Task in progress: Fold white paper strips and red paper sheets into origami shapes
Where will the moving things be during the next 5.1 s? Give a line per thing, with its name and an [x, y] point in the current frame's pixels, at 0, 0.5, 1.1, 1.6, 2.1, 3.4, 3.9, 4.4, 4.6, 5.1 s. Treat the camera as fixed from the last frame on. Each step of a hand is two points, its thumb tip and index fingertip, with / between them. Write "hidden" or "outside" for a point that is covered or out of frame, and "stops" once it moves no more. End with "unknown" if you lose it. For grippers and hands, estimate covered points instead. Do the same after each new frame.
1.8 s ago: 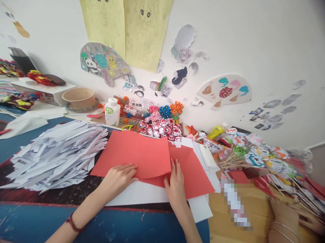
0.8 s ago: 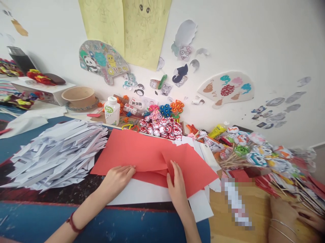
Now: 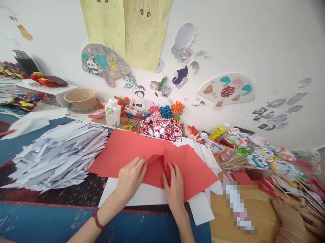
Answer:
red paper sheet with diagonal fold: [135, 155] [141, 169] [147, 165] [147, 159] [143, 157] stops
left hand: [145, 164]/[144, 167] [154, 207]/[155, 203] [134, 143]/[128, 137] [130, 139]/[129, 138] [140, 167]/[150, 163] [141, 160]/[150, 151] [142, 161]/[151, 152] [142, 162]/[151, 152] [142, 162]/[150, 152] [138, 165]/[149, 156]
right hand: [164, 173]/[168, 164] [174, 168]/[169, 160] [177, 161]/[178, 151] [170, 161]/[172, 150] [161, 162]/[159, 151] [163, 168]/[154, 155] [162, 168]/[154, 156] [162, 168]/[154, 157] [162, 168]/[154, 157] [155, 166]/[154, 156]

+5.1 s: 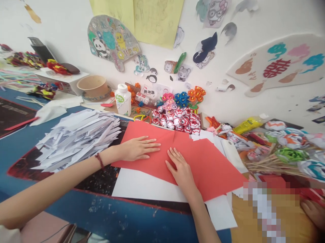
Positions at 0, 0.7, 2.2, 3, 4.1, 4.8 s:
left hand: [150, 158]/[162, 150] [133, 160]/[150, 152] [156, 163]/[162, 152] [162, 166]/[168, 157] [175, 140]/[175, 131] [135, 170]/[135, 153]

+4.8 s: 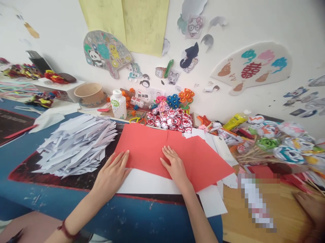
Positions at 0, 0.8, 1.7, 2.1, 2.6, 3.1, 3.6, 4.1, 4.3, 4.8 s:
red paper sheet with diagonal fold: [147, 150] [149, 151] [165, 159] [156, 156] [157, 147] [151, 143] [155, 141] stops
left hand: [131, 167]/[131, 152] [155, 141]/[153, 138] [146, 143]/[153, 143] [141, 147]/[148, 142] [142, 139]/[148, 131] [138, 156]/[143, 156] [141, 142]/[143, 135] [155, 156]/[161, 145] [155, 156]/[161, 145] [152, 161]/[156, 147]
right hand: [162, 158]/[161, 148] [162, 158]/[162, 148] [183, 157]/[186, 145] [174, 165]/[163, 162] [172, 163]/[161, 160] [172, 160]/[165, 160] [170, 143]/[171, 147] [172, 142]/[172, 135] [164, 155]/[160, 144] [163, 157]/[160, 147]

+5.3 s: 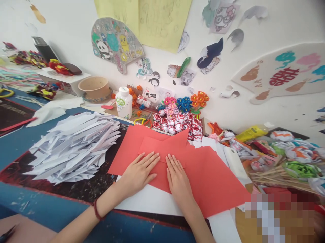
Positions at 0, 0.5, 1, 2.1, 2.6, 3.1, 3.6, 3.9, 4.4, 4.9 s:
left hand: [156, 174]/[162, 158] [142, 173]/[146, 156] [155, 170]/[161, 158] [157, 171]/[163, 157] [167, 175]/[172, 164] [130, 169]/[139, 158] [166, 164]/[160, 170] [162, 162]/[156, 166] [135, 154]/[130, 157] [148, 151]/[143, 159]

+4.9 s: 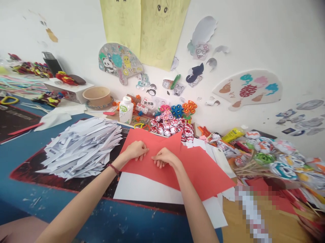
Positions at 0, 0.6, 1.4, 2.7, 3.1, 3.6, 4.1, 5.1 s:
red paper sheet with diagonal fold: [159, 147] [160, 150] [158, 149] [159, 158] [156, 165] [151, 170] [154, 173] [156, 170]
left hand: [148, 150]/[143, 157] [149, 151]/[143, 157] [138, 153]/[132, 155] [146, 145]/[140, 147] [143, 155]/[140, 153] [158, 152]/[162, 143] [165, 151]/[160, 152] [166, 148]/[163, 151]
right hand: [150, 159]/[154, 164] [170, 165]/[177, 168] [179, 168]/[185, 173] [193, 145]/[181, 146] [168, 154]/[172, 140] [162, 151]/[162, 152] [164, 154]/[162, 151] [166, 149]/[163, 153]

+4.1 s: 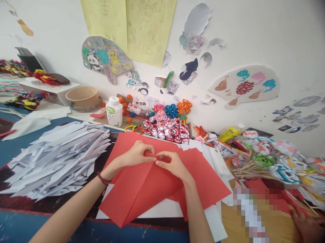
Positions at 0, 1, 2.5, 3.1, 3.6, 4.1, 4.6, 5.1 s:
red paper sheet with diagonal fold: [145, 185] [146, 182] [154, 176] [158, 179] [161, 178] [161, 178] [164, 176] [165, 177]
left hand: [157, 158]/[152, 158] [158, 154]/[155, 158] [142, 153]/[132, 159] [138, 162]/[131, 168] [138, 163]/[129, 167] [136, 174]/[124, 181] [134, 187]/[121, 198] [129, 202]/[116, 216]
right hand: [156, 161]/[154, 157] [158, 156]/[155, 160] [163, 149]/[163, 143] [159, 157]/[160, 161] [159, 156]/[159, 161] [158, 164]/[159, 165] [159, 177]/[158, 169] [151, 195]/[156, 177]

